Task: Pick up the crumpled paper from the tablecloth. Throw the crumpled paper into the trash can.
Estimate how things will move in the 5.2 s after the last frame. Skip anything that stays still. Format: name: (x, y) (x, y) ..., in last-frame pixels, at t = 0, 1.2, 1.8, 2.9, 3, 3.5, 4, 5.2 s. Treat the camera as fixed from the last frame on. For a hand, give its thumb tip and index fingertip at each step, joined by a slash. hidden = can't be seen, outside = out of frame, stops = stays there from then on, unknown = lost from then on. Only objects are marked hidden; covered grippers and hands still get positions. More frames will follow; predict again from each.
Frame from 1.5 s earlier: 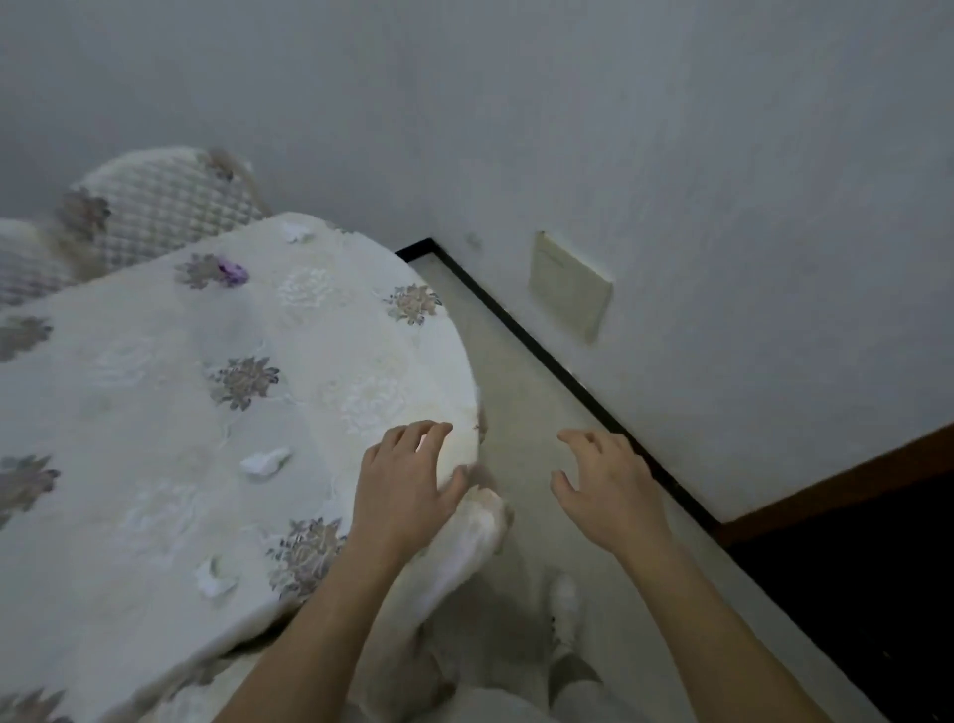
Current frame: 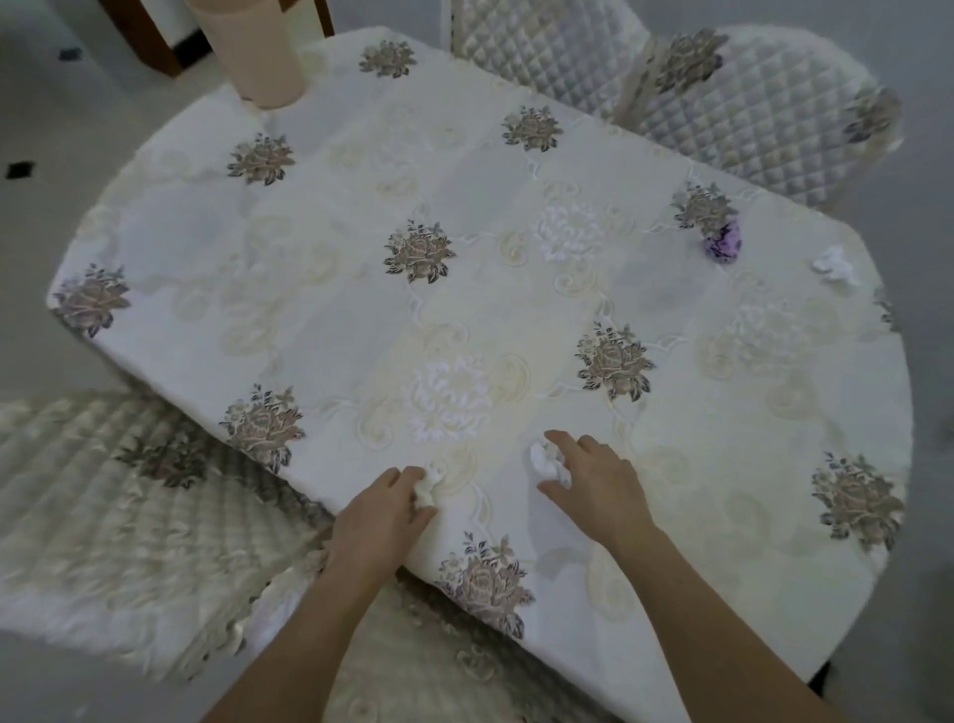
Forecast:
crumpled white paper: (428, 484) (640, 602) outside outside outside outside outside outside
crumpled white paper: (549, 462) (854, 660) outside outside outside outside outside outside
left hand: (433, 505)/(425, 475) (603, 542)/(596, 547) outside outside outside outside outside outside
right hand: (540, 483)/(548, 433) (710, 545)/(720, 570) outside outside outside outside outside outside

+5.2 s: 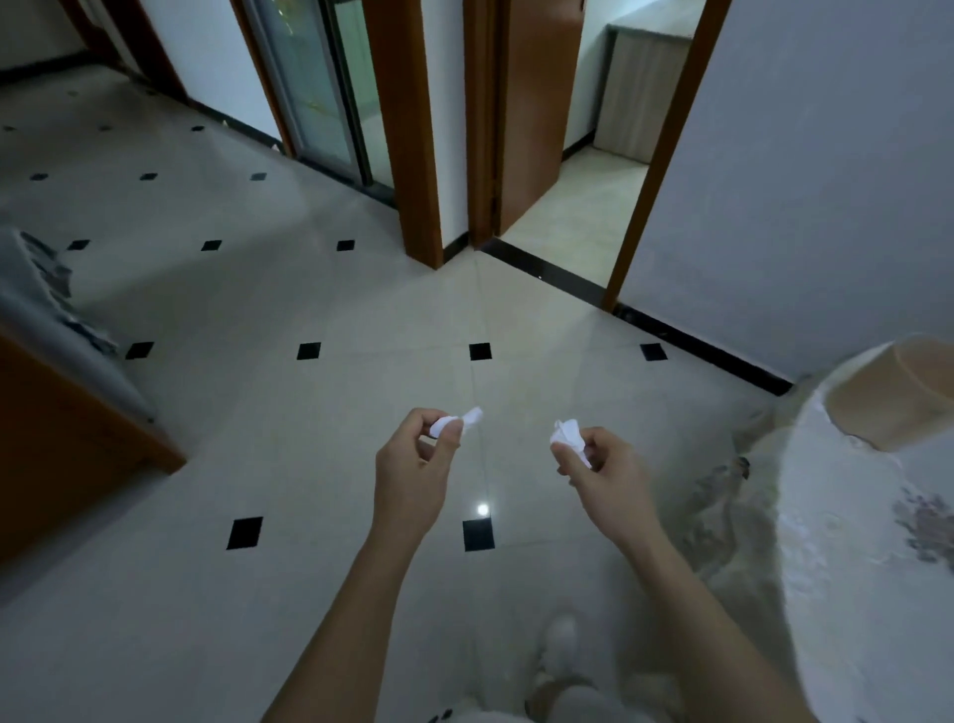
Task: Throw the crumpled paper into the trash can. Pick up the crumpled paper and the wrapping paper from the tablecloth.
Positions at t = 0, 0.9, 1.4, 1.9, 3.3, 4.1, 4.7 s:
crumpled white paper: (453, 423) (726, 221) (917, 232) outside hidden hidden hidden
crumpled white paper: (569, 438) (801, 248) outside outside hidden hidden hidden
left hand: (455, 423)/(456, 435) (726, 223)/(724, 230) (921, 238)/(908, 241) outside outside outside outside
right hand: (559, 444)/(567, 465) (788, 249)/(784, 263) outside outside outside (864, 690)/outside outside

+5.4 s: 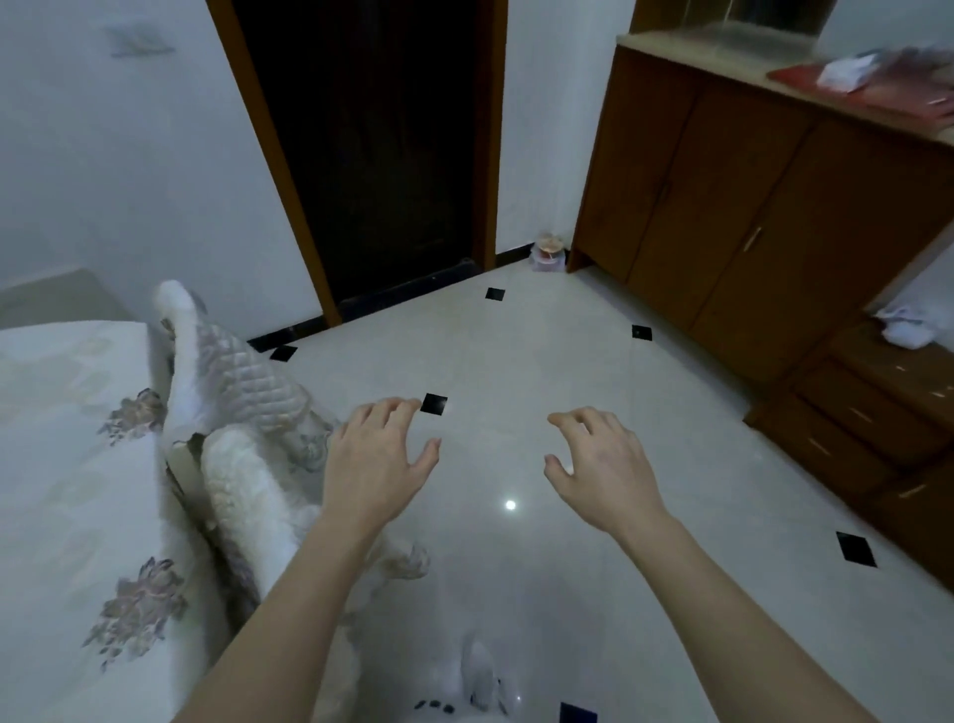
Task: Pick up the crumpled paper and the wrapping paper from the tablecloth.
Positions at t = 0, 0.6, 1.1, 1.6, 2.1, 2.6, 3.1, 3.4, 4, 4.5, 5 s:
left hand: (431, 442)/(410, 412) (404, 293)/(388, 284) (375, 196)/(356, 193) (287, 194)/(266, 195) (153, 170)/(131, 177) (29, 188)/(0, 194) outside outside outside outside outside
right hand: (552, 459)/(557, 424) (471, 302)/(472, 284) (420, 197)/(415, 184) (327, 180)/(319, 172) (205, 154)/(194, 145) (82, 168)/(72, 167) outside outside outside outside outside

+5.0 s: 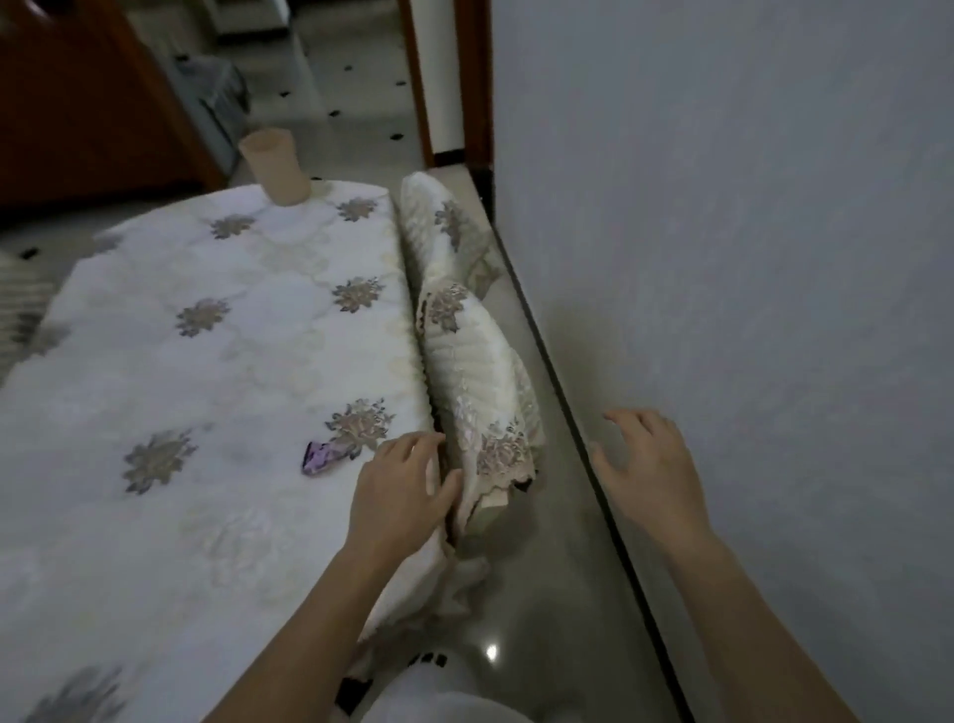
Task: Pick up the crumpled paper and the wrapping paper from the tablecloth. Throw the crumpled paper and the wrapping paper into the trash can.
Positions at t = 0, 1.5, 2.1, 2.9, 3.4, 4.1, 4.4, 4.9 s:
crumpled white paper: hidden (351, 552) (294, 550) (211, 442) (336, 372) (483, 288) (514, 239) (516, 202)
purple wrapping paper: (325, 455) (309, 461) (333, 456) (288, 371) (449, 330) (592, 292) (600, 235) (587, 196)
left hand: (456, 472)/(442, 442) (351, 553)/(339, 544) (291, 550)/(298, 561) (217, 440)/(209, 468) (337, 363)/(322, 393) (488, 285)/(477, 302) (518, 228)/(519, 250) (523, 190)/(521, 210)
right hand: (598, 449)/(608, 421) (300, 465)/(309, 445) (339, 461)/(344, 451) (281, 382)/(305, 386) (433, 340)/(460, 356) (582, 297)/(589, 313) (596, 240)/(608, 251) (584, 198)/(597, 208)

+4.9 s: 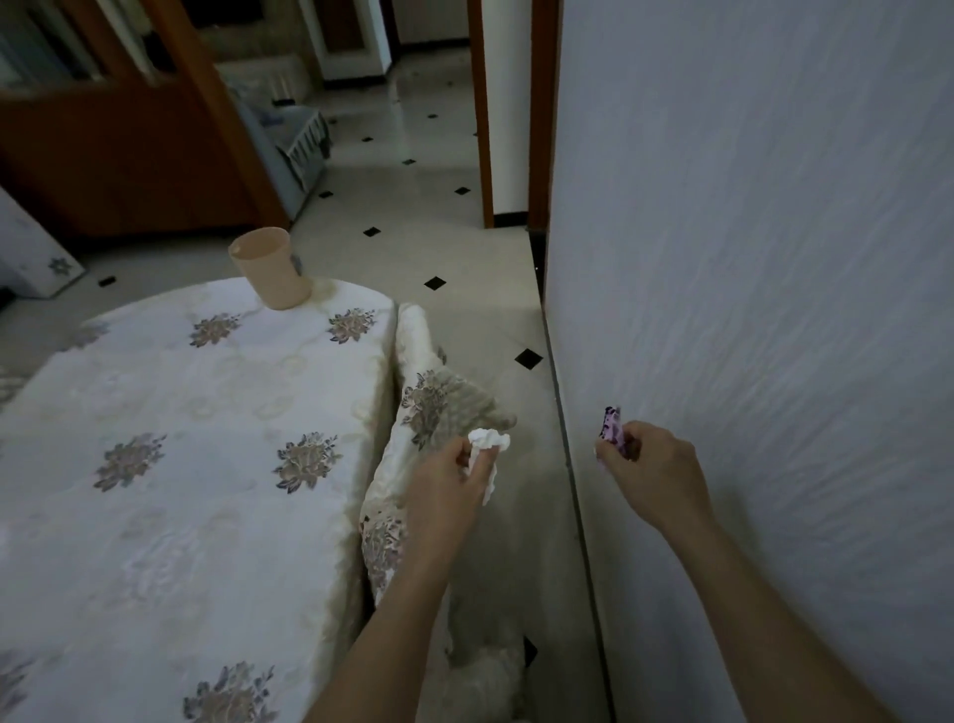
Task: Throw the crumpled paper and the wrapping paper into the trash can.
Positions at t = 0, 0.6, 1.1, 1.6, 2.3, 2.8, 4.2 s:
crumpled white paper: (486, 446) (482, 262) (467, 205) (445, 156) (330, 123) (236, 144) hidden
purple wrapping paper: (611, 426) (568, 268) (532, 207) (493, 159) (371, 123) (259, 146) (238, 223)
left hand: (493, 439)/(488, 465) (484, 257)/(478, 281) (469, 200)/(462, 224) (448, 152)/(443, 171) (334, 120)/(333, 134) (238, 140)/(245, 156) (255, 216)/(245, 228)
right hand: (600, 444)/(619, 471) (562, 281)/(572, 296) (528, 218)/(537, 228) (489, 169)/(493, 174) (372, 131)/(380, 133) (264, 151)/(274, 152) (244, 214)/(231, 230)

